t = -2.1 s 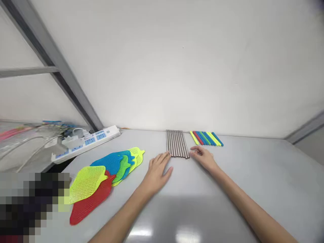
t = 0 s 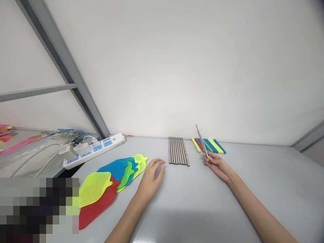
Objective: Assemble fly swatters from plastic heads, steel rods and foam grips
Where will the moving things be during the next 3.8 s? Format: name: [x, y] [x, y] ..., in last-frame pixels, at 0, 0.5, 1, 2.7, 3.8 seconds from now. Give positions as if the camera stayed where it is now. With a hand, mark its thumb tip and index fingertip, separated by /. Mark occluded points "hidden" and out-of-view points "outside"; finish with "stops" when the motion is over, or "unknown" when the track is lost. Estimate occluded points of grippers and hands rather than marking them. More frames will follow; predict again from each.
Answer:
steel rod: [202, 142] [199, 152] [188, 164] [190, 165] [193, 162]
neon yellow swatter head: [93, 188] [93, 188] [93, 188] [93, 186] [166, 185]
left hand: [164, 167]/[169, 164] [167, 169]/[171, 167] [174, 172]/[174, 162] [122, 185]/[116, 179] [177, 203]/[176, 182]
right hand: [209, 157]/[206, 151] [209, 158]/[206, 156] [206, 161]/[200, 162] [208, 154]/[204, 157] [212, 155]/[207, 157]

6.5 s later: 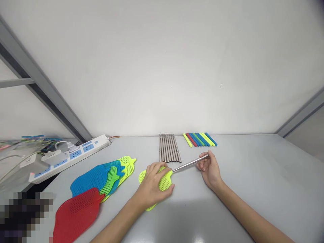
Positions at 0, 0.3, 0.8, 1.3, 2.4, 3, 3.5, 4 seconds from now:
steel rod: [191, 163] [191, 163] [190, 163] [192, 164] [207, 160] [208, 161] [210, 164] [211, 165]
neon yellow swatter head: [155, 185] [156, 184] [156, 184] [157, 180] [172, 176] [174, 180] [177, 191] [177, 197]
left hand: [171, 185]/[174, 172] [171, 187]/[176, 172] [171, 186]/[176, 171] [173, 187]/[176, 165] [166, 174]/[173, 168] [168, 177]/[174, 171] [172, 181]/[180, 176] [172, 184]/[177, 177]
right hand: [211, 152]/[203, 157] [209, 151]/[202, 157] [205, 152]/[199, 156] [209, 152]/[202, 157] [226, 150]/[219, 155] [226, 150]/[220, 156] [226, 150]/[221, 156] [223, 150]/[218, 157]

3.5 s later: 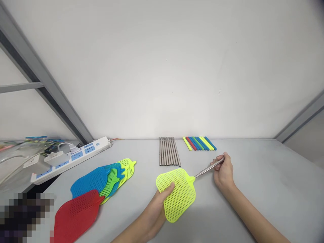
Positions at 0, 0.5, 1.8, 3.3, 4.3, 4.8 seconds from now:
steel rod: [210, 167] [210, 169] [208, 167] [208, 176] [208, 173] [205, 174]
neon yellow swatter head: [176, 194] [177, 200] [174, 199] [175, 202] [172, 194] [168, 192]
left hand: [171, 184]/[180, 179] [172, 187]/[177, 180] [169, 185]/[171, 179] [172, 189]/[175, 183] [167, 179]/[175, 179] [164, 179]/[172, 181]
right hand: [225, 154]/[220, 160] [222, 153]/[217, 161] [218, 155]/[213, 160] [219, 165]/[226, 169] stops

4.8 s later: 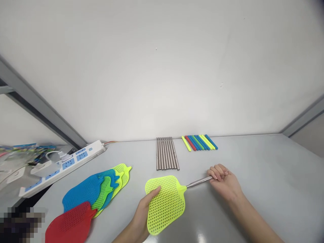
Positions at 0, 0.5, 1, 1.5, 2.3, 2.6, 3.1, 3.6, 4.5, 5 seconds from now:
steel rod: [205, 180] [205, 179] [205, 177] [203, 177] [204, 177] [203, 176] [203, 176] [204, 179] [204, 179] [195, 169]
neon yellow swatter head: [166, 203] [166, 202] [165, 200] [165, 200] [166, 199] [166, 199] [165, 199] [166, 204] [166, 203] [156, 189]
left hand: [161, 188]/[170, 189] [164, 187]/[172, 188] [160, 188]/[170, 191] [161, 188]/[171, 189] [163, 187]/[172, 188] [163, 188]/[172, 188] [163, 187]/[173, 188] [165, 191]/[174, 188] [165, 189]/[175, 189] [155, 179]/[162, 177]
right hand: [220, 170]/[227, 175] [217, 168]/[225, 175] [219, 164]/[224, 173] [216, 161]/[221, 173] [216, 161]/[221, 170] [215, 163]/[220, 171] [215, 162]/[220, 169] [216, 163]/[222, 173] [214, 164]/[220, 171] [208, 161]/[203, 160]

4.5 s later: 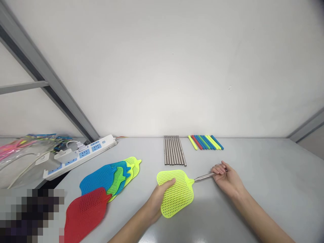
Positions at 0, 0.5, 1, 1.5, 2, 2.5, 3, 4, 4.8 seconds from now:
steel rod: [210, 175] [202, 164] [199, 155] [204, 160] [235, 194] [230, 187] [231, 189] [230, 194] [228, 193]
neon yellow swatter head: [175, 192] [166, 179] [162, 174] [165, 177] [178, 196] [176, 193] stops
left hand: [175, 179]/[183, 181] [165, 170]/[171, 169] [160, 165]/[167, 163] [162, 167]/[169, 165] [175, 182]/[182, 180] stops
right hand: [221, 162]/[227, 168] [215, 158]/[210, 157] [205, 162]/[191, 163] [202, 163]/[189, 165] [186, 166]/[186, 159] [190, 165]/[188, 160] [192, 159]/[194, 163] [184, 149]/[187, 160] [179, 151]/[186, 158]

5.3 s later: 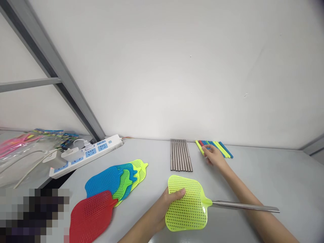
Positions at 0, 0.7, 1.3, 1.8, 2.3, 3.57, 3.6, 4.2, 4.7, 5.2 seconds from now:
steel rod: [245, 207] [240, 195] [236, 188] [224, 174] [218, 171] [216, 171] [216, 171] [217, 171] [220, 176] [223, 179]
neon yellow swatter head: [186, 203] [185, 198] [182, 196] [177, 188] [175, 186] [175, 186] [175, 185] [176, 185] [177, 187] [180, 190]
neon yellow foam grip: [200, 147] [200, 147] [200, 149] [219, 164] [236, 164] [246, 164] [246, 163] [241, 164] [241, 173] [242, 175]
left hand: [183, 191]/[190, 187] [181, 186]/[190, 186] [179, 183]/[187, 184] [174, 178]/[182, 178] [175, 176]/[180, 175] [175, 177]/[180, 174] [175, 177]/[180, 174] [176, 177]/[180, 173] [178, 178]/[182, 175] [180, 180]/[182, 174]
right hand: [202, 148]/[202, 149] [204, 152]/[202, 148] [206, 152]/[203, 147] [231, 166]/[224, 159] [238, 165]/[239, 156] [244, 163]/[243, 157] [243, 163]/[243, 157] [247, 162]/[249, 157] [253, 161]/[244, 164] [252, 162]/[247, 165]

